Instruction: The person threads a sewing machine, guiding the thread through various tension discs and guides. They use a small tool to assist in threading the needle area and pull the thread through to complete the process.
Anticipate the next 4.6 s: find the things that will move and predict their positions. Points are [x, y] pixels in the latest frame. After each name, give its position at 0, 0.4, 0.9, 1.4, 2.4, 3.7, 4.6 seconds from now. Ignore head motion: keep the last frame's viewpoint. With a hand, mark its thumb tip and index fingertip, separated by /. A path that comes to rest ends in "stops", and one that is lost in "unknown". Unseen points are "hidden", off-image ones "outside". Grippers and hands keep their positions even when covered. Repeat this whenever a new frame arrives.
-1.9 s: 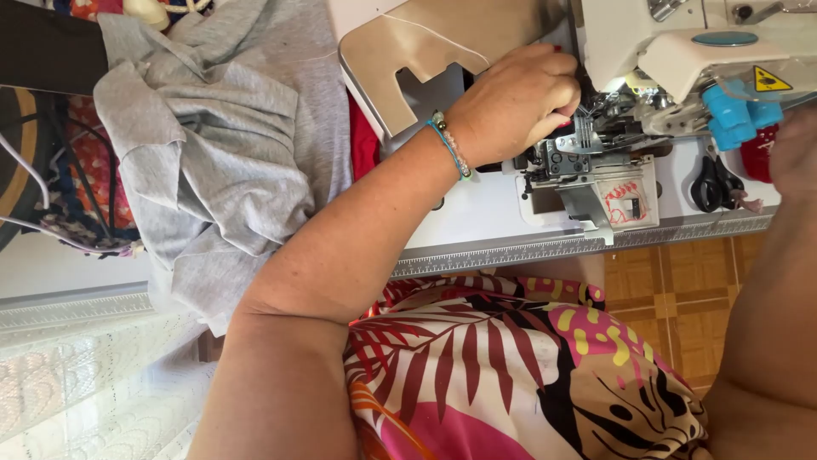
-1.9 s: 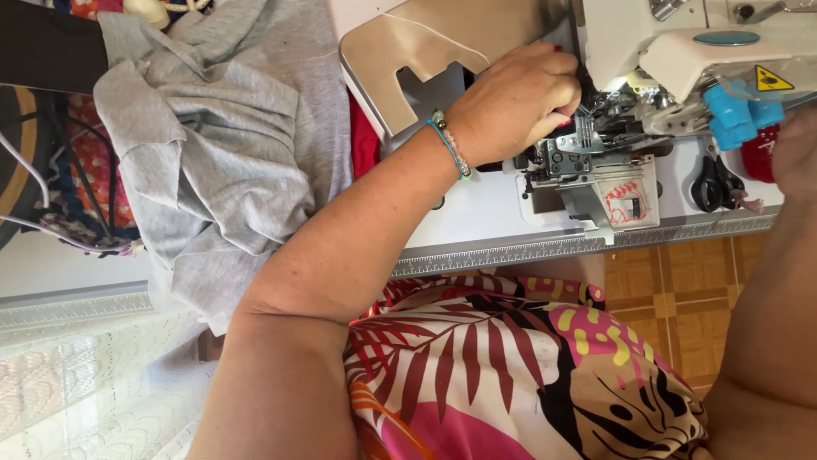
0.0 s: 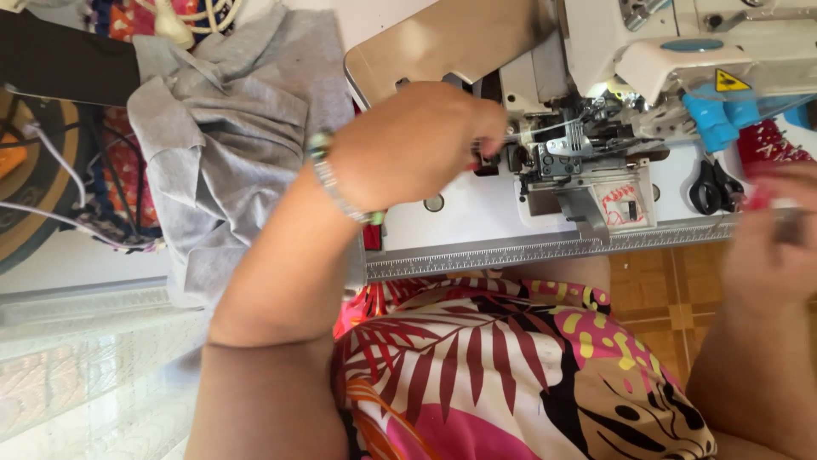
white sewing thread: [536, 130] [510, 158] [479, 350] [500, 158] [426, 285] [504, 376] [474, 362]
left hand: [444, 150]/[470, 162] [343, 312]/[324, 336] [434, 300]/[461, 274] [441, 207]/[452, 211] [389, 285]/[395, 275] [473, 383]/[485, 376] [447, 374]/[456, 366]
right hand: [755, 189]/[751, 184] [463, 257]/[449, 214] outside [613, 277]/[602, 270] outside [740, 202]/[739, 199] [788, 127]/[764, 123]

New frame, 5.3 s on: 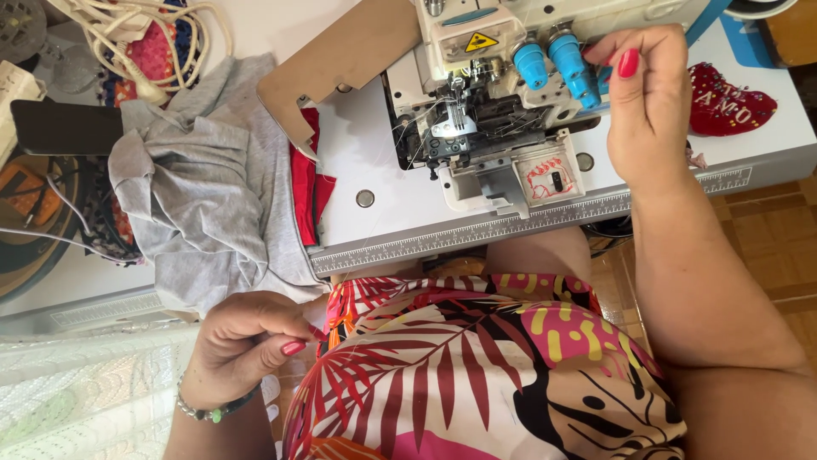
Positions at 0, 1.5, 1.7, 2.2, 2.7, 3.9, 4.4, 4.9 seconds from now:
white sewing thread: [329, 332] [307, 327] [310, 329] [308, 328] hidden hidden hidden [481, 261]
left hand: [295, 341]/[312, 342] [268, 359]/[291, 353] [273, 352]/[291, 348] [281, 348]/[299, 343] [303, 361]/[320, 356] [209, 418]/[240, 435] [274, 353]/[285, 329] [375, 302]/[407, 250]
right hand: [629, 51]/[617, 56] [606, 57]/[601, 68] [604, 61]/[599, 67] [595, 64]/[593, 67] [537, 203]/[535, 186] unknown

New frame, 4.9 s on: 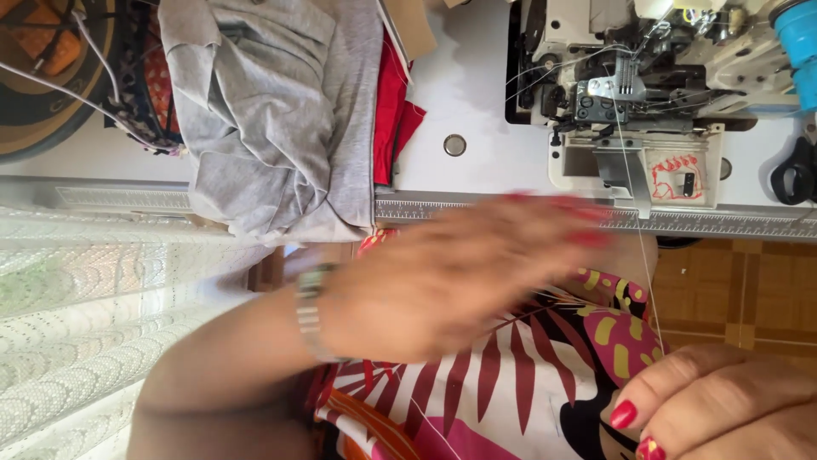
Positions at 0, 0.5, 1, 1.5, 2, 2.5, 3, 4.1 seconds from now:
white sewing thread: [648, 281] [716, 349] [579, 234] [496, 195] [511, 188] [480, 174] [487, 168] [478, 213]
left hand: [488, 289]/[589, 253] [662, 363]/[697, 314] [535, 210]/[553, 217] [460, 188]/[466, 188] [476, 183]/[486, 185] [460, 176]/[455, 172] [464, 175]/[452, 170] [446, 205]/[452, 208]
right hand: outside [740, 357]/[790, 315] outside outside outside [806, 224]/outside unknown

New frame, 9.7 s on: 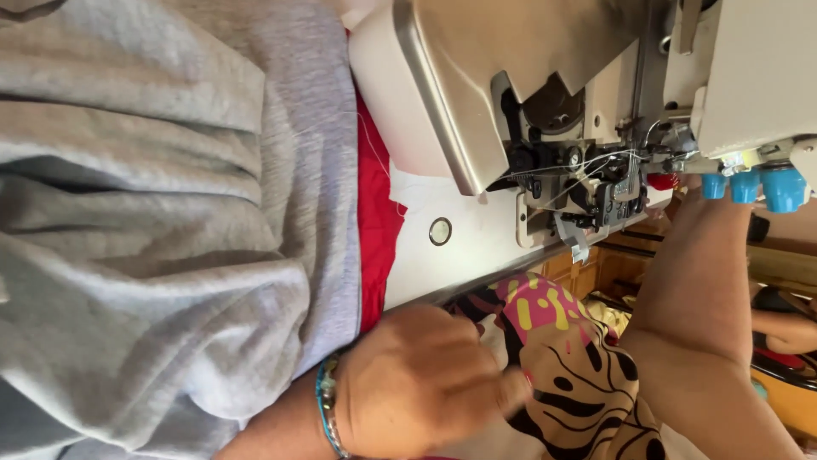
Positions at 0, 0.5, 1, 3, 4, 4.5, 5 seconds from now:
white sewing thread: [517, 262] [639, 395] [709, 409] [752, 303] [685, 228] [665, 206] [623, 185]
left hand: [509, 381]/[533, 375] outside outside [755, 441]/[717, 427] [648, 222]/[634, 223] [675, 207]/[656, 213] [622, 193]/[618, 193]

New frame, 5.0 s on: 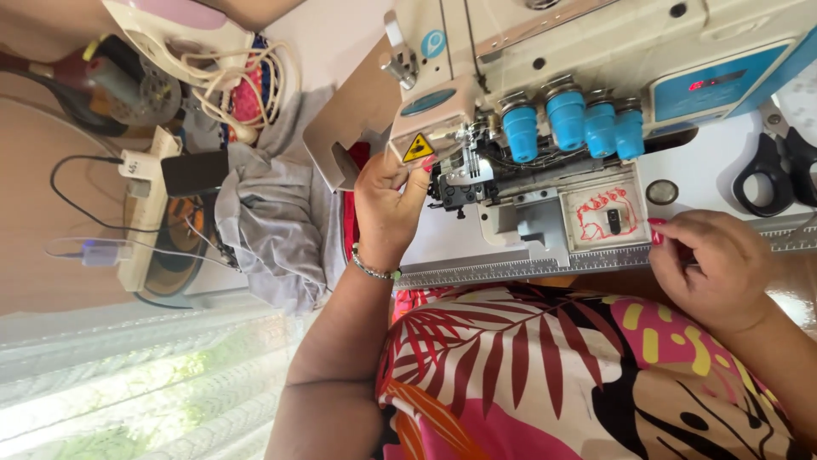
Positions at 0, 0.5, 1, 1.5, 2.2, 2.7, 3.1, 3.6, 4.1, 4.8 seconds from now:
black-handled scissors: [779, 164] [779, 164] [779, 164] [779, 164] [779, 164] [779, 164] [779, 164] [779, 164] [779, 164] [805, 181]
left hand: [424, 163]/[425, 164] [433, 156]/[424, 183] [435, 157]/[439, 161] [432, 158]/[433, 153] [431, 161]/[435, 157] [438, 160]/[438, 162] [463, 155]/[459, 167] [457, 161]/[460, 170] [449, 154]/[428, 176] [446, 151]/[432, 179]
right hand: [669, 229]/[663, 226] [662, 233]/[656, 230] [646, 240]/[654, 233] [649, 245]/[656, 237] [645, 251]/[654, 241] [650, 248]/[658, 237] [655, 246]/[662, 237] [617, 228]/[601, 206] [675, 178]/[660, 175] [799, 227]/[791, 164]

